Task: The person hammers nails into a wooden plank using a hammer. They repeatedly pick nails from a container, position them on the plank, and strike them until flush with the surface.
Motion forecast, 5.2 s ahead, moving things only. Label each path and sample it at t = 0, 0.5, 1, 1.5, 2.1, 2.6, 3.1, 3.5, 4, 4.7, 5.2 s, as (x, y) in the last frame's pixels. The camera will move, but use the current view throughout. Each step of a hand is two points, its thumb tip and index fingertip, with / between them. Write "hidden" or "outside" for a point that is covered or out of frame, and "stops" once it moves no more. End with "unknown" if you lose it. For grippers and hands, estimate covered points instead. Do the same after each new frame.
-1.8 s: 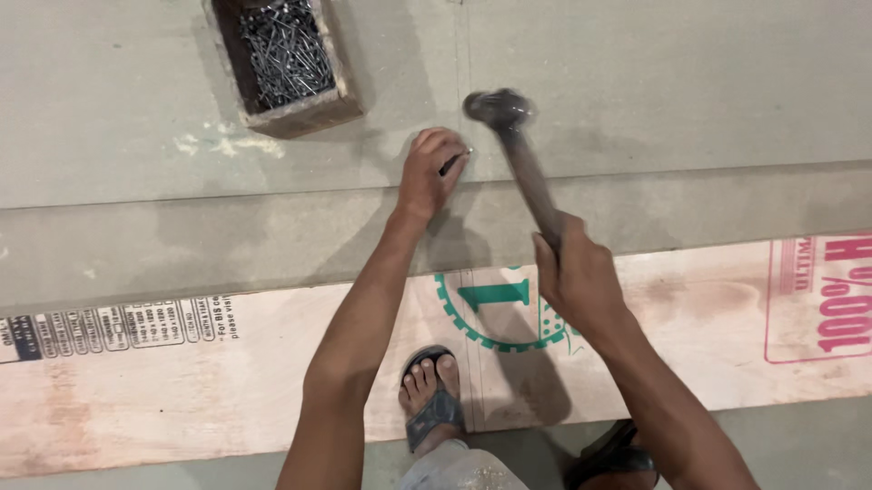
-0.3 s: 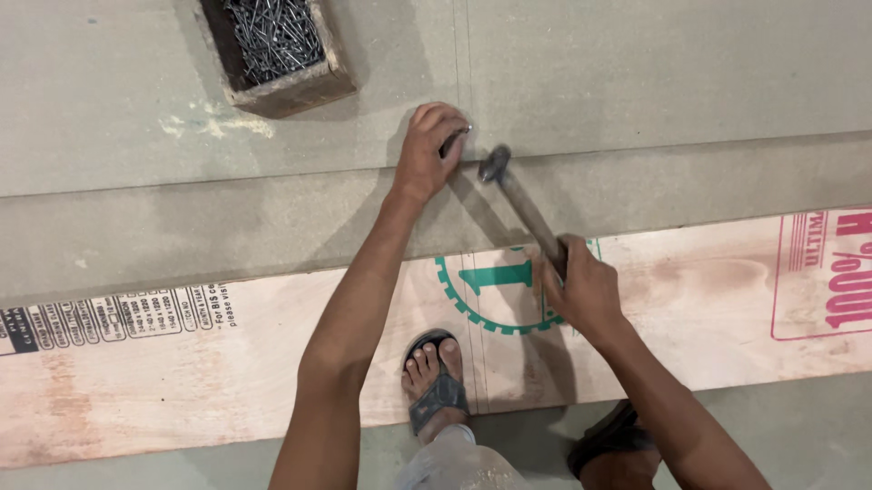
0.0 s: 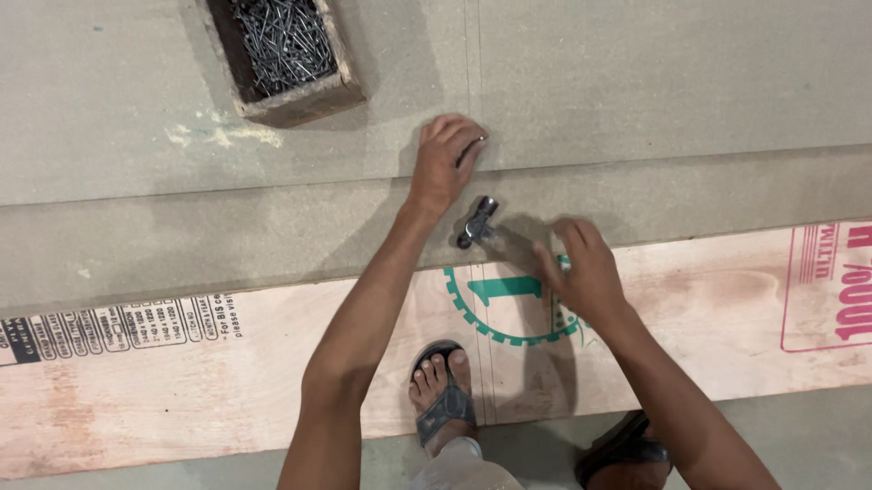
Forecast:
ball-peen hammer with wooden handle: (529, 259) (508, 233) (508, 233) (561, 243) (244, 95) (147, 86) (136, 67) outside stops
wooden box of nails: (283, 49) (283, 49) (283, 49) (283, 49) (283, 49) (283, 49) (283, 49) outside outside outside outside
left hand: (482, 147)/(483, 136) (482, 144)/(484, 136) (486, 145)/(487, 135) (310, 151)/(310, 142) (127, 85)/(68, 63) (43, 89)/outside (11, 70)/outside (43, 18)/outside outside outside outside
right hand: (540, 248)/(552, 228) (492, 171)/(510, 138) (497, 161)/(507, 134) (516, 235)/(533, 207) (245, 108)/(228, 52) (147, 96)/(134, 38) (129, 73)/(111, 18) outside outside outside outside

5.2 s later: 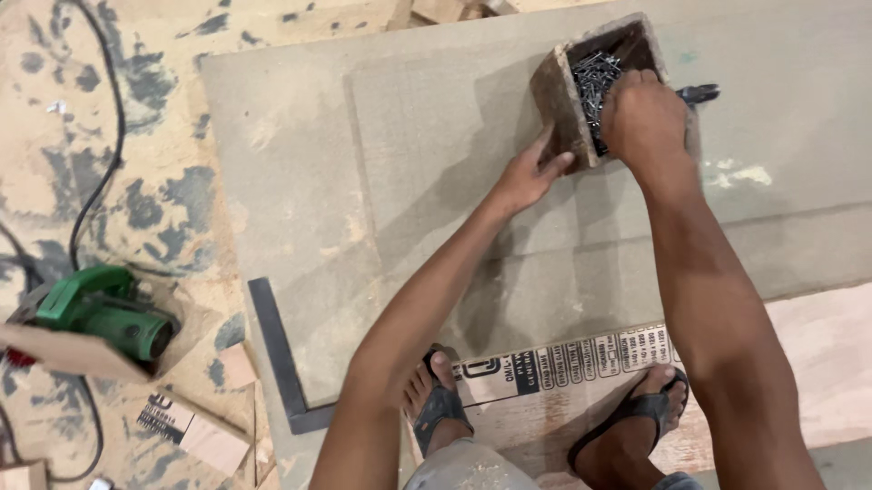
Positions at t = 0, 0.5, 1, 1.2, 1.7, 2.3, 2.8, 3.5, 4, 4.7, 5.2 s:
ball-peen hammer with wooden handle: (696, 143) (696, 143) (696, 143) (715, 175) (550, 163) (458, 181) (460, 179) (459, 177) (461, 170) stops
wooden box of nails: (602, 90) (595, 125) stops
steel nail: hidden (543, 154) (489, 170) (429, 168) (388, 148) (385, 142) (384, 143) (383, 141) (388, 138) stops
left hand: (574, 153)/(552, 118) (537, 157)/(546, 152) (491, 178)/(494, 176) (431, 177)/(431, 171) (385, 154)/(383, 147) (381, 149)/(379, 145) (383, 149)/(379, 146) (383, 148)/(380, 143) (385, 144)/(383, 139) stops
right hand: (616, 101)/(626, 101) (597, 139)/(595, 128) (669, 173)/(686, 162) (706, 208)/(735, 211) (518, 235)/(523, 225) (442, 218)/(445, 223) (445, 215)/(447, 220) (443, 214)/(445, 219) (445, 202)/(447, 209) stops

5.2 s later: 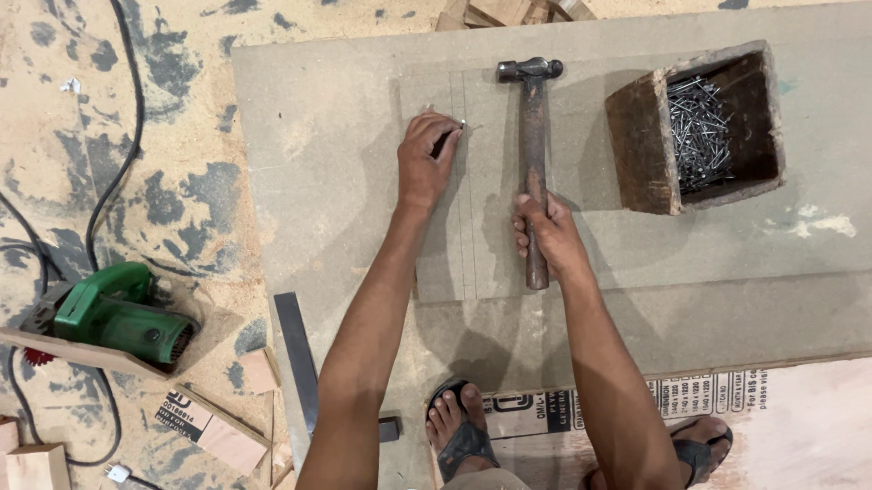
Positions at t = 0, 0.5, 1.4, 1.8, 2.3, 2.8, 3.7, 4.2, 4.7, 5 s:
ball-peen hammer with wooden handle: (535, 163) (553, 165) (532, 162) (524, 163) (530, 165) (543, 177) (551, 184) (556, 194) (524, 179) (520, 187)
right hand: (521, 196)/(519, 206) (541, 219)/(550, 223) (547, 225)/(564, 200) (538, 223)/(556, 205) (537, 231)/(554, 210) (537, 241)/(555, 222) (537, 241)/(555, 221) (534, 239)/(552, 222) (518, 233)/(535, 212) (521, 221)/(529, 225)

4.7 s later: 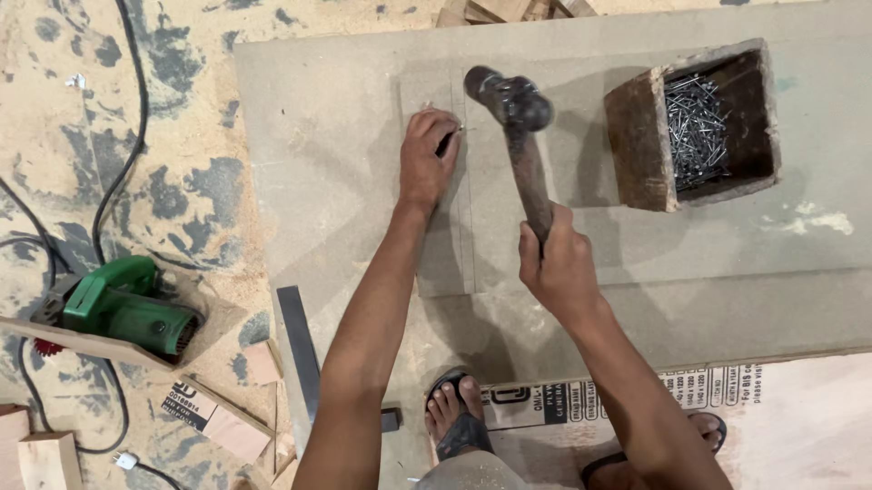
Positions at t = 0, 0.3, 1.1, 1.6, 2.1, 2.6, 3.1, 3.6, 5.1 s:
ball-peen hammer with wooden handle: (529, 174) (525, 183) (576, 163) (576, 163) (576, 163) (554, 185) (540, 240) (538, 244) (532, 244)
steel nail: (461, 128) (462, 123) (480, 97) (480, 97) (480, 97) (480, 97) hidden hidden hidden
steel nail: hidden hidden hidden hidden (533, 228) (484, 258) (477, 258) stops
left hand: (455, 133)/(454, 125) (462, 133)/(462, 122) (518, 133)/(531, 104) (499, 203)/(502, 176) (528, 235)/(529, 223) (480, 262)/(477, 256) (476, 265)/(473, 259) stops
right hand: (521, 227)/(538, 206) (525, 215)/(533, 219) (753, 136)/(749, 128) (750, 81)/(750, 77) (546, 238)/(544, 238) (549, 242)/(569, 210) (533, 303)/(527, 284) (532, 300)/(525, 284) (527, 268)/(518, 260)

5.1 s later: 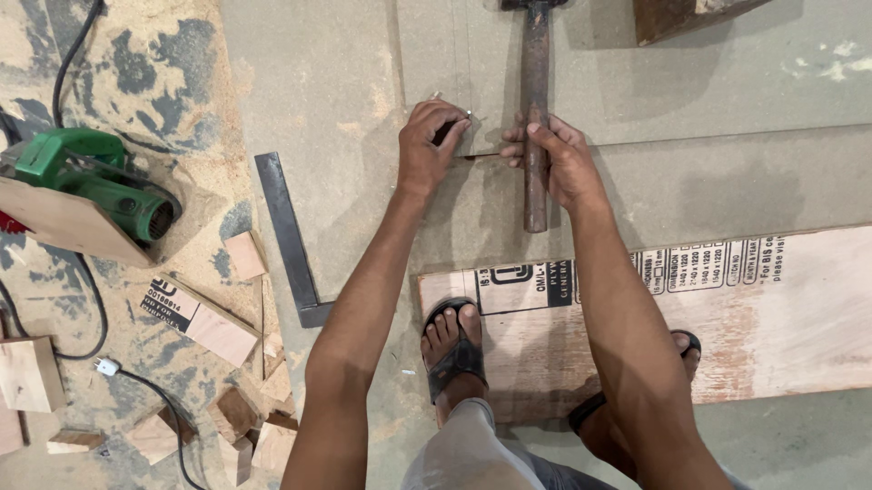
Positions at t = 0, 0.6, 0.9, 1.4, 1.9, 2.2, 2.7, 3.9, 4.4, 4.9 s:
ball-peen hammer with wooden handle: (535, 103) (533, 107) (533, 105) (536, 105) (537, 102) (537, 104) (539, 103) (534, 167) (524, 163) (542, 171)
right hand: (530, 124)/(519, 117) (526, 127)/(517, 120) (526, 126)/(517, 119) (530, 126)/(520, 119) (530, 125)/(521, 116) (531, 126)/(521, 117) (533, 125)/(522, 116) (545, 216)/(560, 205) (536, 222)/(555, 197) (549, 228)/(567, 202)

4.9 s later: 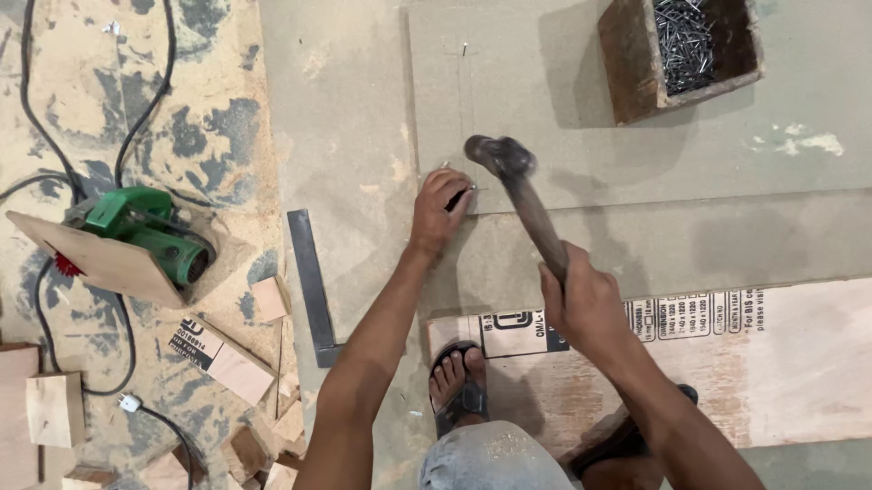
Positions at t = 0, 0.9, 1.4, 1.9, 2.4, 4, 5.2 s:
ball-peen hammer with wooden handle: (535, 223) (525, 227) (516, 225) (555, 241) (682, 284) (767, 273) (767, 273)
wooden box of nails: (680, 48) (680, 48) (680, 48) (680, 48) (632, 21) hidden hidden
printed plywood plank: (770, 363) (770, 363) (770, 363) (770, 363) (770, 363) (734, 275) (865, 283)
left hand: (469, 191)/(467, 182) (468, 186)/(466, 179) (472, 186)/(469, 177) (465, 197)/(466, 174) (608, 110)/(634, 68) (469, 267)/(443, 244) unknown
right hand: (548, 274)/(562, 250) (534, 274)/(547, 254) (527, 267)/(541, 254) (559, 269)/(569, 266) (709, 310)/(715, 310) (653, 315)/(673, 287) (683, 275)/(720, 251)

